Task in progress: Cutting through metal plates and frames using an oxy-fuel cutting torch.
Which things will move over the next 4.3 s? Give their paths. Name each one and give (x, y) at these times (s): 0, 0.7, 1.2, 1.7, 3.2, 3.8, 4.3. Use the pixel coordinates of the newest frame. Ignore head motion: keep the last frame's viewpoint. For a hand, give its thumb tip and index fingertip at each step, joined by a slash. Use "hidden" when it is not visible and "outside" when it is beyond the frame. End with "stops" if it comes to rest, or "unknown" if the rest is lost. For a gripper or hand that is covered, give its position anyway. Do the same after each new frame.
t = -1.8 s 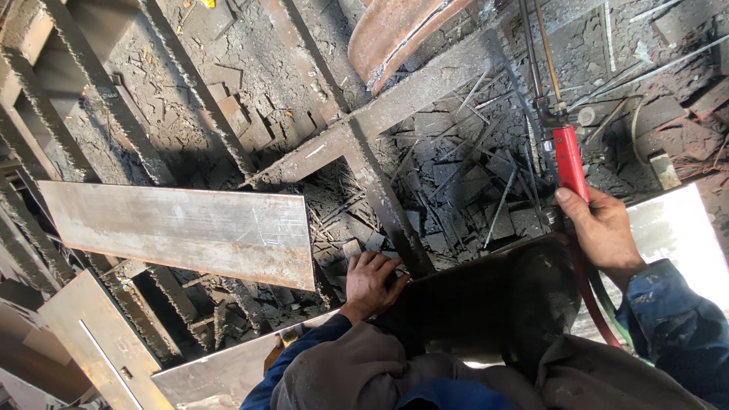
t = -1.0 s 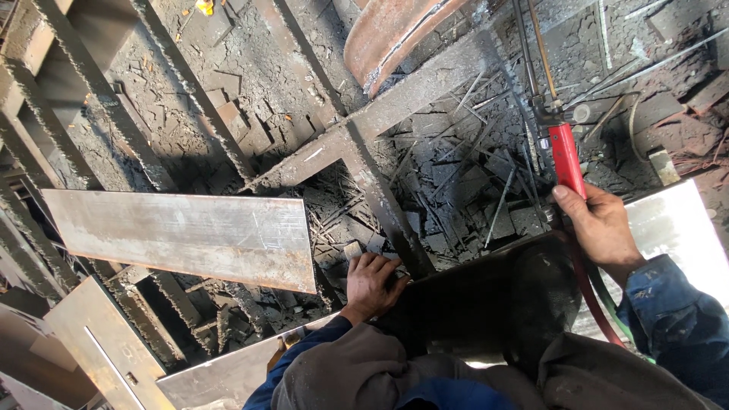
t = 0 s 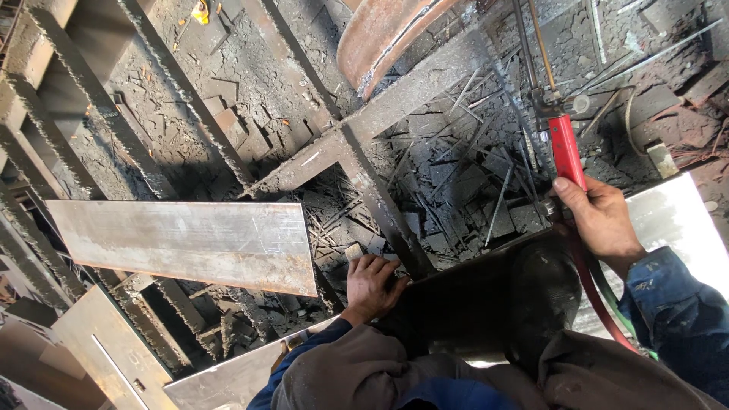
red-handled oxy-fuel cutting torch: (564, 142) (567, 141) (569, 141) (570, 139) (574, 135) stops
right hand: (560, 184)/(551, 192) (564, 183)/(554, 192) (566, 183)/(557, 196) (566, 183)/(556, 197) (571, 177)/(559, 190) stops

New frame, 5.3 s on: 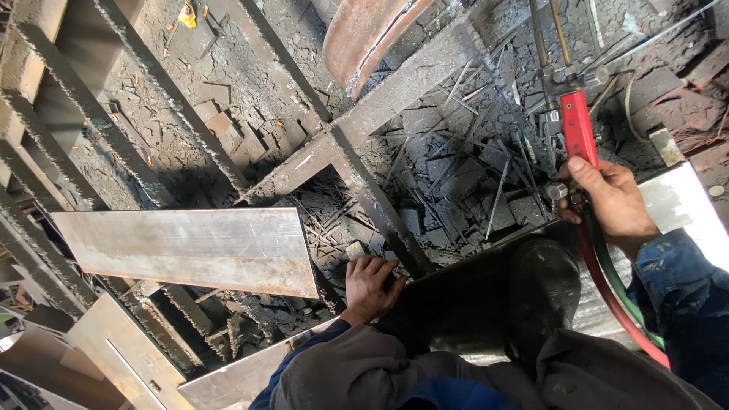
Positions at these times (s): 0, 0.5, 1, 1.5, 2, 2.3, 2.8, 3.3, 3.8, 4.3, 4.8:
red-handled oxy-fuel cutting torch: (578, 120) (579, 119) (581, 116) (588, 118) (584, 122) (582, 126) (582, 125) (591, 115) (600, 111) (568, 128) (536, 146)
right hand: (574, 163)/(562, 178) (576, 162)/(563, 178) (578, 160)/(566, 175) (583, 165)/(570, 180) (579, 170)/(565, 183) (577, 173)/(564, 184) (578, 174)/(566, 185) (584, 162)/(573, 177) (592, 160)/(580, 174) (570, 174)/(555, 188) (551, 182)/(534, 201)

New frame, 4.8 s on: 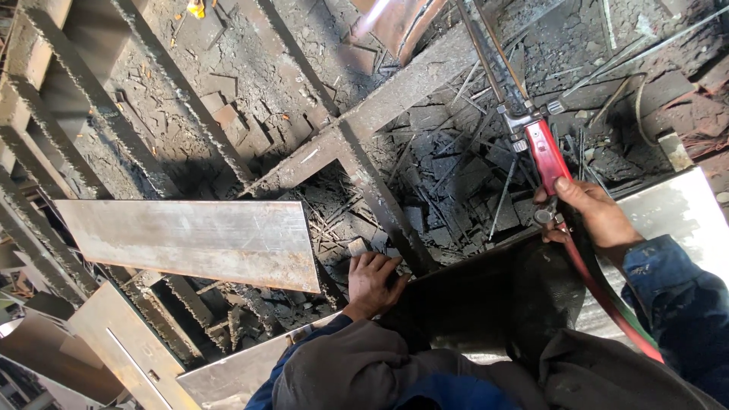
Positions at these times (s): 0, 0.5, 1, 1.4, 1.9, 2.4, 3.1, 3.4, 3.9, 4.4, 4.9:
red-handled oxy-fuel cutting torch: (546, 147) (547, 146) (550, 143) (551, 146) (554, 142) (556, 142) (558, 142) (557, 142) (560, 143) (567, 143) (618, 113)
right hand: (560, 183)/(542, 202) (563, 179)/(545, 199) (566, 176)/(548, 196) (563, 179)/(551, 196) (568, 175)/(554, 194) (570, 175)/(557, 194) (574, 174)/(559, 195) (572, 174)/(558, 194) (573, 174)/(558, 195) (577, 181)/(558, 197) (627, 149)/(594, 170)

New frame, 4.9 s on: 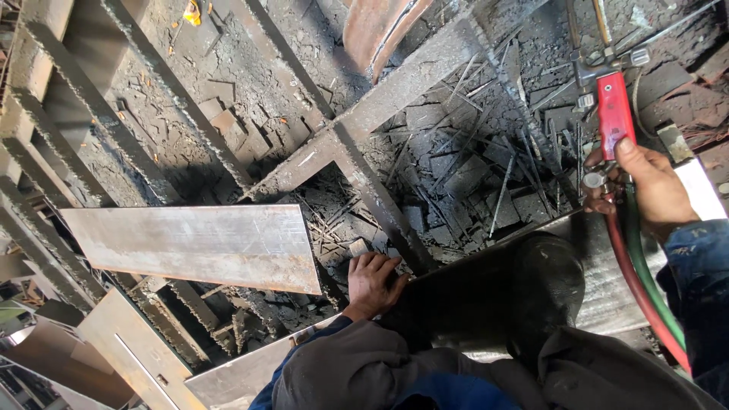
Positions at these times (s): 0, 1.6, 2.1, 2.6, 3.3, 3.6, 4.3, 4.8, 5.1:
red-handled oxy-fuel cutting torch: (614, 104) hidden (688, 23) (678, 39) (667, 56) (644, 67) (627, 75) stops

